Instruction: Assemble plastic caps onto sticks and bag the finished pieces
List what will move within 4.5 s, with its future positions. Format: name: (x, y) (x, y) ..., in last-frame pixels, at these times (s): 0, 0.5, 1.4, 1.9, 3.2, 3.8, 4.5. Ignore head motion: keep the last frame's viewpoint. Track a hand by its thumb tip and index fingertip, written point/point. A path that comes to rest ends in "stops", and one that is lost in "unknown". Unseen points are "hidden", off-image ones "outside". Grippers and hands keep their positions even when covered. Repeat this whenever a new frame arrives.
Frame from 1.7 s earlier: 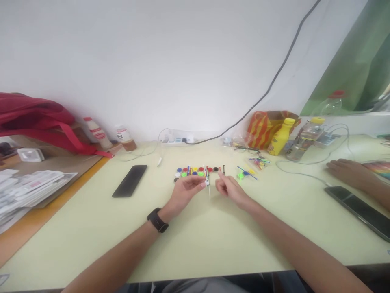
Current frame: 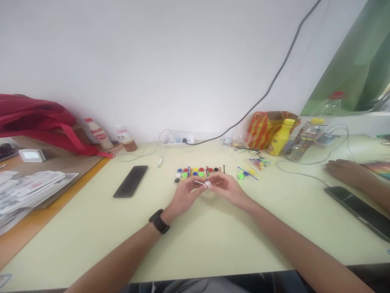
white stick with white cap: (207, 185) (208, 185) (208, 186) (209, 187) (208, 189) (209, 187) (228, 170)
right hand: (209, 186)/(207, 182) (208, 189)/(207, 182) (210, 187)/(209, 184) (209, 186)/(210, 188) (209, 187)/(210, 187) (207, 193)/(210, 186) (225, 173)/(228, 171)

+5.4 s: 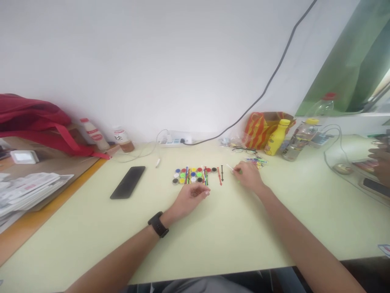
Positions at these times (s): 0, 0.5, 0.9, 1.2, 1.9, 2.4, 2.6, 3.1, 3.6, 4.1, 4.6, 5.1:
red plastic stick: (219, 176) (219, 176) (218, 173) (218, 173) (222, 174) (217, 170) (218, 173) (218, 174) (224, 178) (219, 177) (208, 183) (201, 187)
red plastic cap: (208, 170) (208, 170) (208, 170) (208, 170) (208, 170) (208, 170) (208, 170) (208, 170) (215, 183) (208, 192) (205, 185) (203, 185)
left hand: (210, 192)/(210, 194) (211, 193)/(210, 196) (208, 187)/(207, 201) (208, 187)/(207, 201) (208, 188)/(207, 201) (207, 188)/(206, 201) (207, 188)/(206, 201) (208, 189)/(206, 201) (210, 193)/(207, 191) (211, 197)/(209, 193) (208, 192)/(208, 184) (206, 189)/(207, 183)
right hand: (235, 171)/(235, 174) (232, 170)/(231, 168) (218, 181)/(218, 180) (223, 181)/(218, 174) (228, 181)/(222, 174) (224, 177)/(219, 174) (224, 178)/(218, 176) (224, 178)/(219, 179) (228, 176)/(229, 182) (219, 177)/(219, 184) (209, 184)/(205, 185) (210, 185)/(209, 186)

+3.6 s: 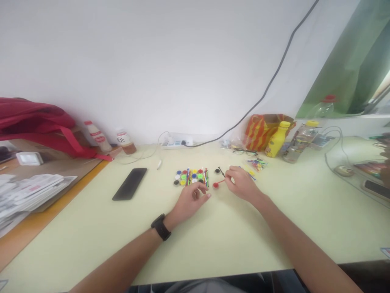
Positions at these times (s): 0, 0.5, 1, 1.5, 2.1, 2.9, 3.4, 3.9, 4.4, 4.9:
red plastic stick: (224, 180) (220, 179) (209, 185) (203, 189) (203, 193) (206, 188) stops
red plastic cap: (216, 185) (208, 194) (206, 187) (204, 187) (206, 190) (205, 185) stops
left hand: (210, 195)/(208, 193) (211, 199)/(210, 195) (209, 194)/(209, 186) (207, 191)/(208, 185) (207, 193)/(209, 190) (204, 186)/(203, 182) stops
right hand: (229, 178)/(230, 184) (220, 179)/(220, 186) (210, 186)/(206, 187) (211, 187)/(210, 188) (211, 185)/(211, 185) (218, 178)/(212, 168) (211, 184)/(213, 181) (215, 179)/(212, 171) (211, 185)/(213, 181) (216, 179)/(212, 180)

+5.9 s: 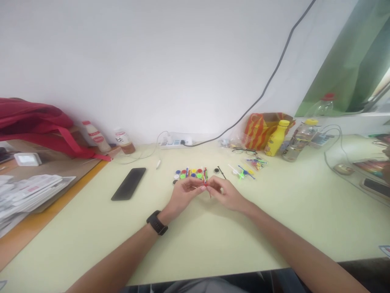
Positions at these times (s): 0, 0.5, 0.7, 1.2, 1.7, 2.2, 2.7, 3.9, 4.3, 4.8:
red plastic stick: (208, 187) (233, 173) hidden hidden hidden hidden (233, 174) stops
red plastic cap: (206, 186) (234, 175) hidden hidden hidden hidden (233, 175) stops
black plastic stick: (222, 173) (222, 173) (222, 173) (223, 172) (224, 172) (222, 172) (220, 190) (211, 198) (217, 198) (221, 196)
black plastic cap: (216, 170) (216, 170) (216, 170) (216, 170) (216, 170) (216, 173) (215, 198) stops
left hand: (205, 189)/(204, 184) (204, 186)/(203, 177) (204, 186)/(203, 179) (204, 186)/(204, 181) (204, 186)/(204, 181) (204, 186)/(204, 182) (212, 203)/(211, 190) (211, 201)/(217, 199) (211, 203)/(220, 202) (211, 196)/(214, 191)
right hand: (208, 187)/(208, 192) (235, 174)/(236, 177) (229, 174)/(227, 173) (227, 175)/(225, 177) (226, 173)/(221, 174) (227, 174)/(222, 175) (223, 188)/(223, 191) (220, 198)/(218, 196) (218, 199)/(220, 195) (218, 202)/(216, 195)

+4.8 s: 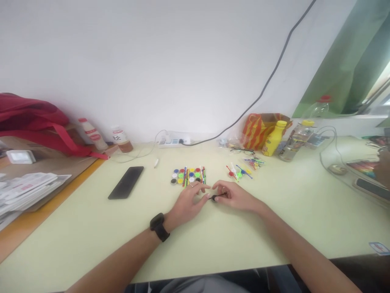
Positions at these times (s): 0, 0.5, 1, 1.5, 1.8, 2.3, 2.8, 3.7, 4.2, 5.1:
black plastic stick: (219, 195) (215, 198) (215, 198) (215, 198) (215, 199) (214, 197) (208, 196) (211, 191) stops
black plastic cap: (214, 198) (215, 198) (215, 198) (215, 198) (215, 198) (215, 198) (210, 195) (209, 189) stops
left hand: (209, 196)/(212, 190) (204, 188)/(207, 187) (204, 188)/(207, 186) (204, 189)/(207, 187) (204, 190)/(207, 187) (202, 187)/(206, 186) (208, 191)/(214, 189) (208, 191)/(207, 187) stops
right hand: (216, 201)/(214, 195) (221, 185)/(227, 193) (222, 183)/(228, 191) (218, 195)/(217, 191) (217, 201)/(214, 196) (217, 201)/(214, 200) (214, 196)/(209, 194) (217, 188)/(225, 197) (214, 193)/(217, 193) (213, 195)/(218, 194)

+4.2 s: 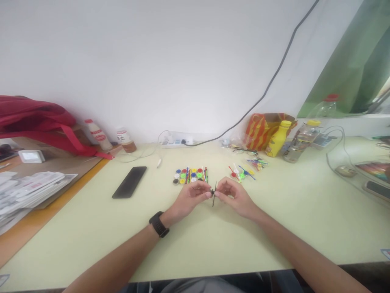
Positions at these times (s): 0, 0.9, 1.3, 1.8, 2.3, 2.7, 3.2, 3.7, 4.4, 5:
white stick with white cap: (236, 171) (236, 171) (236, 171) (236, 171) (236, 171) (236, 171) (236, 171) (237, 169) (233, 181) (230, 193)
red plastic stick: (233, 174) (233, 174) (233, 174) (233, 174) (233, 174) (233, 174) (233, 174) (234, 173) (229, 188) (236, 200)
red plastic cap: (233, 175) (233, 175) (233, 175) (233, 175) (233, 175) (233, 175) hidden hidden (229, 188) (234, 199)
black plastic stick: (214, 193) (214, 193) (213, 194) (213, 193) (214, 192) (219, 193) (223, 187) (224, 189) (222, 187) (226, 197)
black plastic cap: (213, 192) (212, 191) (212, 191) (212, 190) (213, 192) (219, 194) (223, 189) (223, 189) (223, 190) (226, 198)
bunch of green, blue and yellow capped sticks: (245, 173) (245, 173) (245, 173) (245, 173) (245, 173) (245, 173) (245, 173) (244, 174) (236, 190) (238, 194)
left hand: (212, 195)/(211, 190) (211, 193)/(210, 189) (211, 193)/(211, 189) (211, 193)/(210, 189) (212, 195)/(212, 191) (206, 188)/(205, 184) stops
right hand: (216, 193)/(219, 193) (215, 195)/(221, 194) (219, 191)/(219, 178) (217, 192)/(224, 196) (216, 196)/(217, 195) (222, 196)/(222, 198) (224, 189)/(224, 191) (233, 174)/(239, 164) (225, 194)/(220, 187) (229, 178)/(226, 175)

